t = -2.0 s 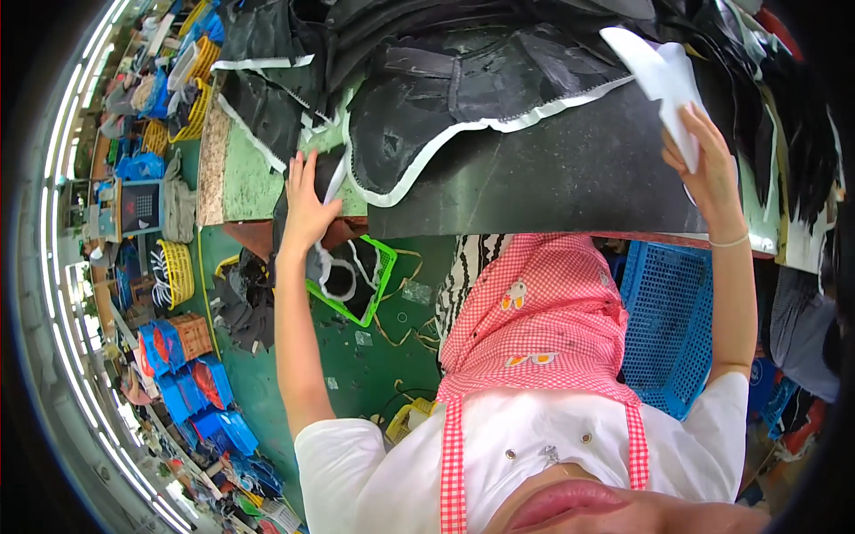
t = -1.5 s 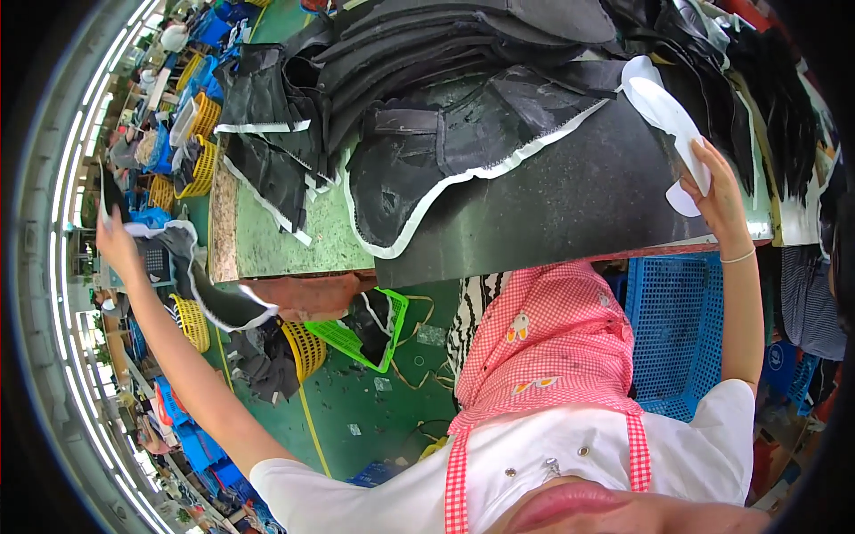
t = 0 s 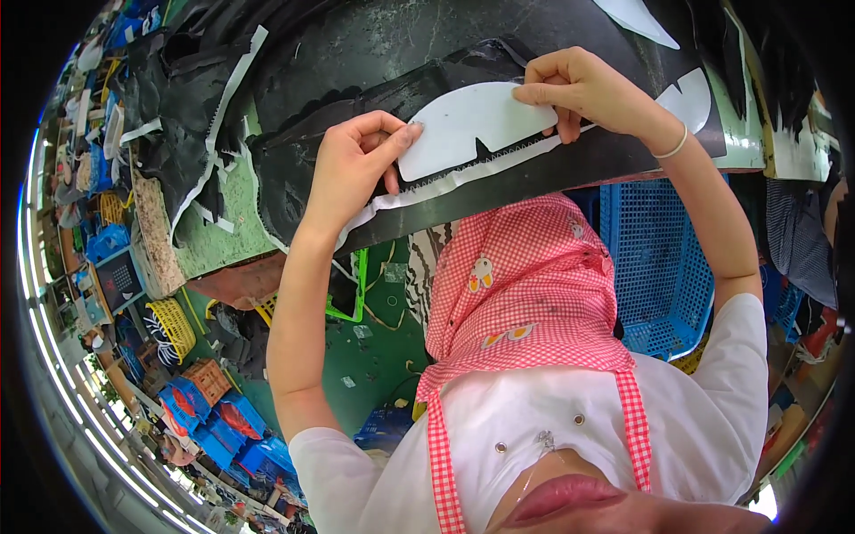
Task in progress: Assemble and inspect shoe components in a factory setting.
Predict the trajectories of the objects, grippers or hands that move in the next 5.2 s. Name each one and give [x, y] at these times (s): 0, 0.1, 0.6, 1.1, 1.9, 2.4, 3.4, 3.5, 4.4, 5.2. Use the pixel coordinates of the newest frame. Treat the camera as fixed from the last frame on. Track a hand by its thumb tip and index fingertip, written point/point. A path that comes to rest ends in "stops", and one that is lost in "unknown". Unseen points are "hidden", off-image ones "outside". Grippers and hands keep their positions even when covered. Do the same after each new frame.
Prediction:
black leather boot upper with white trim: [381, 133] [381, 133] [358, 126] [374, 109] [376, 95] [376, 95] [386, 80] [390, 94] [390, 94] [477, 46]
white notched heel stiffener: [474, 123] [477, 127] [468, 98] [467, 125] [457, 19] [457, 19] [457, 19] [457, 19] [457, 19] hidden
white crescent toe stiffener: [636, 19] [636, 19] [636, 19] [636, 19] [636, 19] outside [319, 217] [360, 212] [380, 221] hidden
left hand: [419, 131]/[413, 147] [424, 137]/[412, 151] [457, 139]/[448, 81] [420, 158]/[445, 130] [607, 87]/[624, 53] [630, 84]/[632, 39] [325, 149]/[351, 129] [309, 164]/[332, 168] [353, 202]/[335, 195] [373, 92]/[412, 10]
right hand: [519, 93]/[538, 111] [520, 106]/[542, 113] [489, 133]/[476, 91] [508, 137]/[483, 131] [620, 22]/outside [628, 8]/[629, 8] [458, 131]/[448, 119] [446, 166]/[434, 156] [457, 206]/[431, 173] [555, 35]/[515, 15]

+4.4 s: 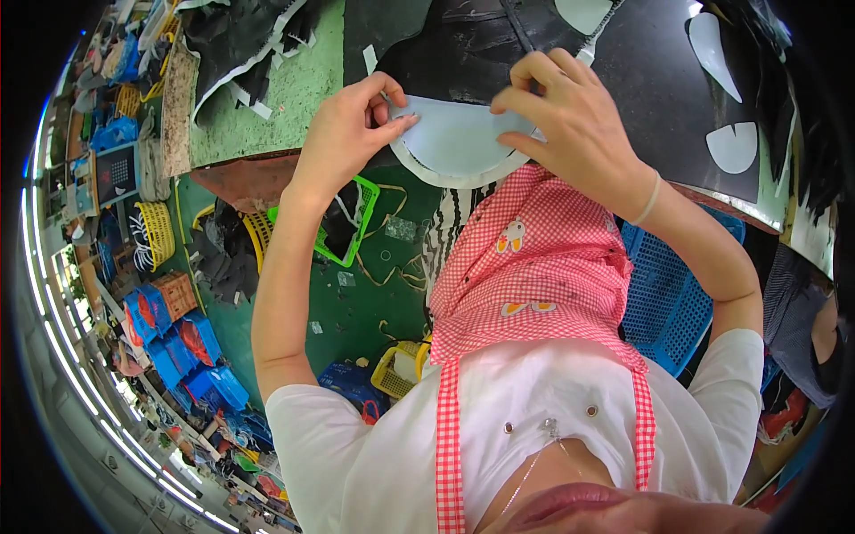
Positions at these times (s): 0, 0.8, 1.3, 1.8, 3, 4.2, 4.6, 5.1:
black leather boot upper with white trim: [488, 47] [595, 24] [664, 55] [661, 168] [617, 219] [606, 228] [614, 225] [601, 202]
dark fur boot lining with grey backing: outside outside outside outside [602, 60] [722, 30] [743, 25] [726, 27]
left hand: [414, 123]/[397, 110] [525, 10]/outside [622, 57]/[625, 39] outside [527, 117]/[517, 115] [506, 100]/[528, 58] [497, 118]/[553, 77] [463, 82]/[547, 73]
right hand: [519, 159]/[505, 120] [668, 45]/[636, 16] [717, 64]/[711, 31] [680, 149]/[669, 123] [631, 157]/[635, 147] [629, 107]/[640, 88] [636, 105]/[644, 86] [621, 88]/[634, 68]

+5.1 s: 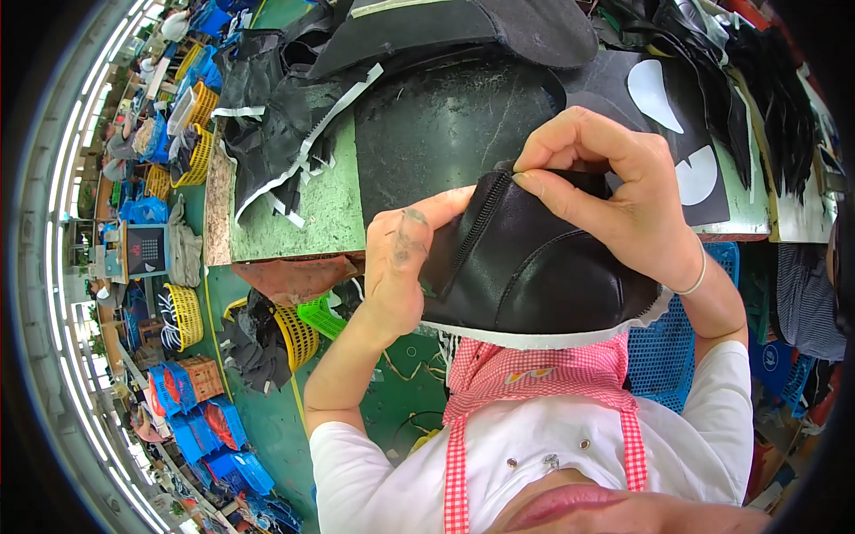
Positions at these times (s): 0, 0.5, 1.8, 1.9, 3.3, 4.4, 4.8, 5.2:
black leather boot upper with white trim: [541, 267] [512, 288] [503, 321] [499, 326] [523, 339] [516, 327] [512, 326] [525, 299]
dark fur boot lining with grey backing: [594, 100] [612, 143] [625, 190] [623, 192] [615, 222] [624, 249] [608, 208] [614, 202]
left hand: [421, 215]/[487, 186] [475, 233]/[476, 213] [474, 282]/[496, 258] [472, 284]/[493, 261] [567, 301]/[560, 279] [529, 281]/[544, 257] [516, 271]/[535, 248] [523, 268]/[552, 229]
right hand: [535, 183]/[537, 167] [574, 250]/[601, 228] [615, 288]/[639, 260] [615, 289]/[640, 261] [624, 285]/[651, 261] [656, 264]/[675, 250] [649, 240]/[669, 228] [647, 219]/[670, 216]

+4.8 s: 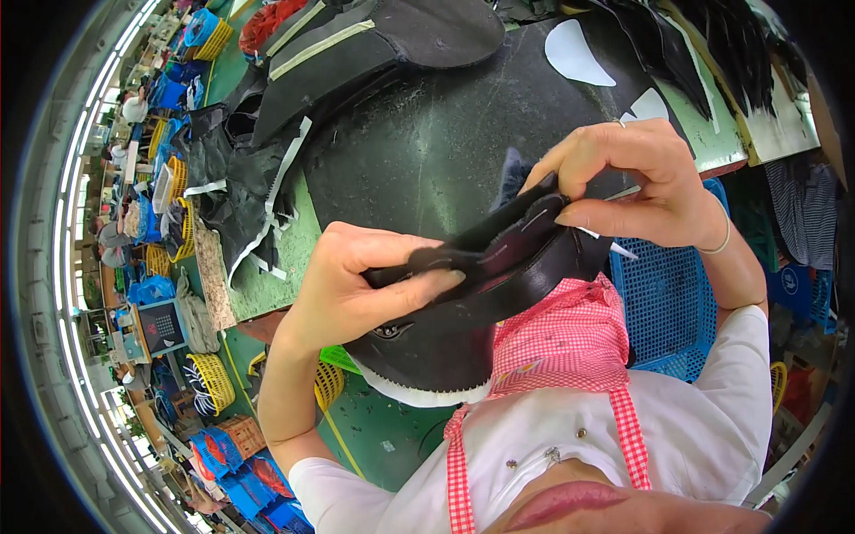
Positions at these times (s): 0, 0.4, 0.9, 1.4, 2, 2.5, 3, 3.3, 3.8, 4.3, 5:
black leather boot upper with white trim: [454, 334] [459, 307] [467, 300] [396, 155] [466, 200] [437, 211] [494, 203] [507, 205] [499, 221] [494, 229] [513, 214]
dark fur boot lining with grey backing: [508, 200] [511, 192] [512, 191] [515, 26] [465, 140] [447, 152] [480, 130] [474, 130] [491, 142] [489, 146] [469, 136]
left hand: [442, 283]/[456, 256] [445, 279]/[458, 236] [472, 251]/[456, 243] [289, 190]/[277, 175] [384, 179]/[365, 170] [336, 198]/[298, 178] [469, 204]/[490, 183] [467, 207]/[487, 189] [467, 206]/[490, 187] [459, 213]/[489, 209] [463, 220]/[482, 212]
right hand: [566, 217]/[586, 198] [557, 197]/[582, 185] [531, 229]/[540, 199] [565, 75]/[553, 49] [432, 154]/[404, 126] [528, 48]/[525, 27] [552, 97]/[583, 104] [527, 150]/[529, 114] [552, 108]/[566, 111] [556, 129]/[558, 121] [536, 159]/[526, 139]

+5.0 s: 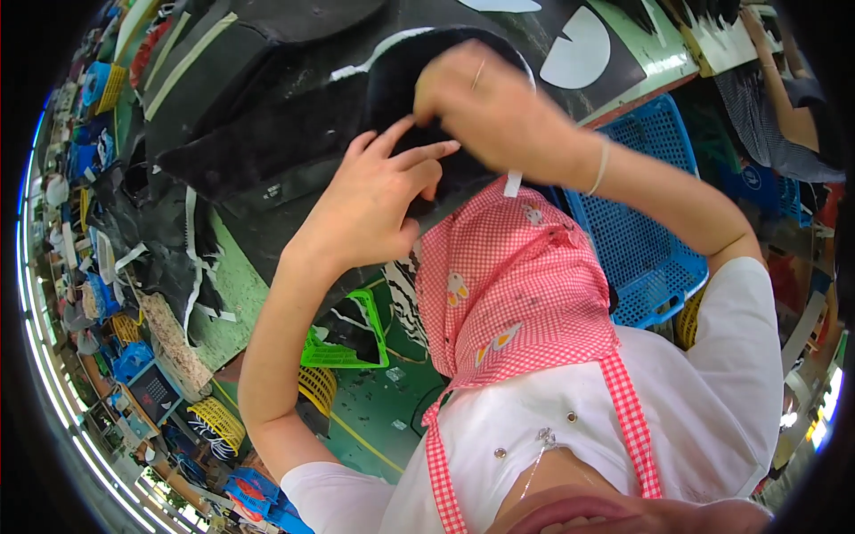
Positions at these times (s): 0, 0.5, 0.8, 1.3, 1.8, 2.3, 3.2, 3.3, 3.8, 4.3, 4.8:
black leather boot upper with white trim: [448, 180] [382, 200] [420, 199] [417, 189] [374, 202] [391, 151] [325, 104] [352, 124] [394, 223] outside hidden
dark fur boot lining with grey backing: [374, 107] [370, 147] [368, 138] [398, 138] [390, 90] [331, 96] hidden hidden hidden hidden hidden
left hand: [392, 206]/[410, 191] [337, 168]/[300, 147] [376, 219]/[426, 161] [400, 199]/[419, 173] [355, 194]/[289, 149] [301, 202]/[239, 211] [196, 198]/[172, 179] [184, 210]/[113, 196] [264, 229]/[239, 247] [350, 97]/[367, 75] [240, 232]/[247, 220]
right hand: [460, 113]/[442, 94] [466, 165]/[400, 138] [438, 120]/[411, 68] [530, 189]/[501, 157] [544, 179]/[560, 58] [500, 79]/[526, 51] [367, 95]/[365, 37] [363, 142]/[334, 75] [435, 196]/[438, 164] outside [569, 112]/[528, 78]

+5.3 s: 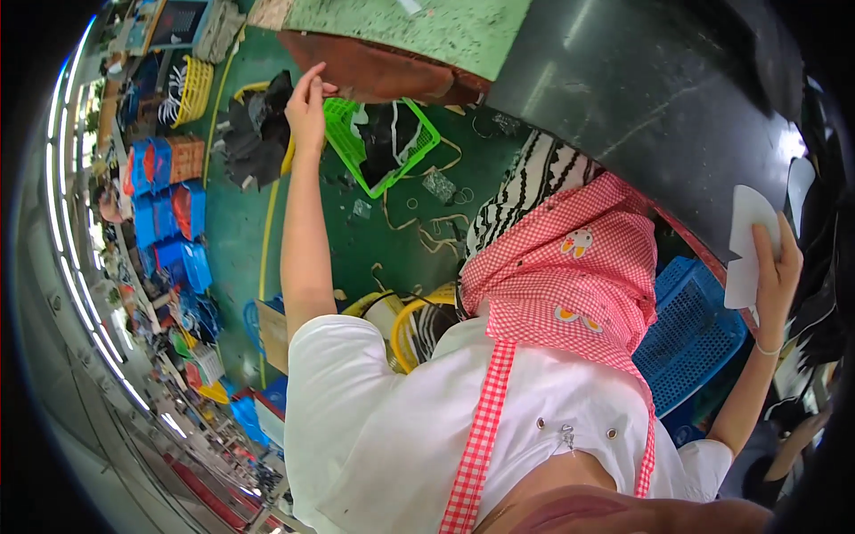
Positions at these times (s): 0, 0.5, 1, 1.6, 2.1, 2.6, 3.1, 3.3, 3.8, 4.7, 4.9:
black leather boot upper with white trim: [383, 138] [383, 138] [409, 136] [421, 135] [299, 153] outside outside [599, 52] [671, 51] [638, 57] [629, 50]
white notched heel stiffener: [749, 244] [290, 73] [545, 42] [581, 40] [351, 42] outside [797, 257] [804, 284] hidden [817, 181] [827, 186]
left hand: [319, 78]/[328, 66] [380, 160]/[380, 153] [405, 172]/[387, 170] [407, 177]/[403, 176] [256, 145]/[256, 141] outside outside [631, 153]/[669, 102] [717, 95]/[700, 102] [660, 149]/[708, 133] [676, 137]/[692, 122]
right hand: [760, 230]/[767, 214] [460, 27]/[475, 26] [561, 40]/[578, 30] [556, 34]/[580, 10] [479, 44]/[485, 29] [545, 97]/[568, 90] [791, 253]/[785, 235] [800, 299]/[805, 283] [777, 190]/[767, 176] [701, 180]/[720, 158] [704, 167]/[722, 144]

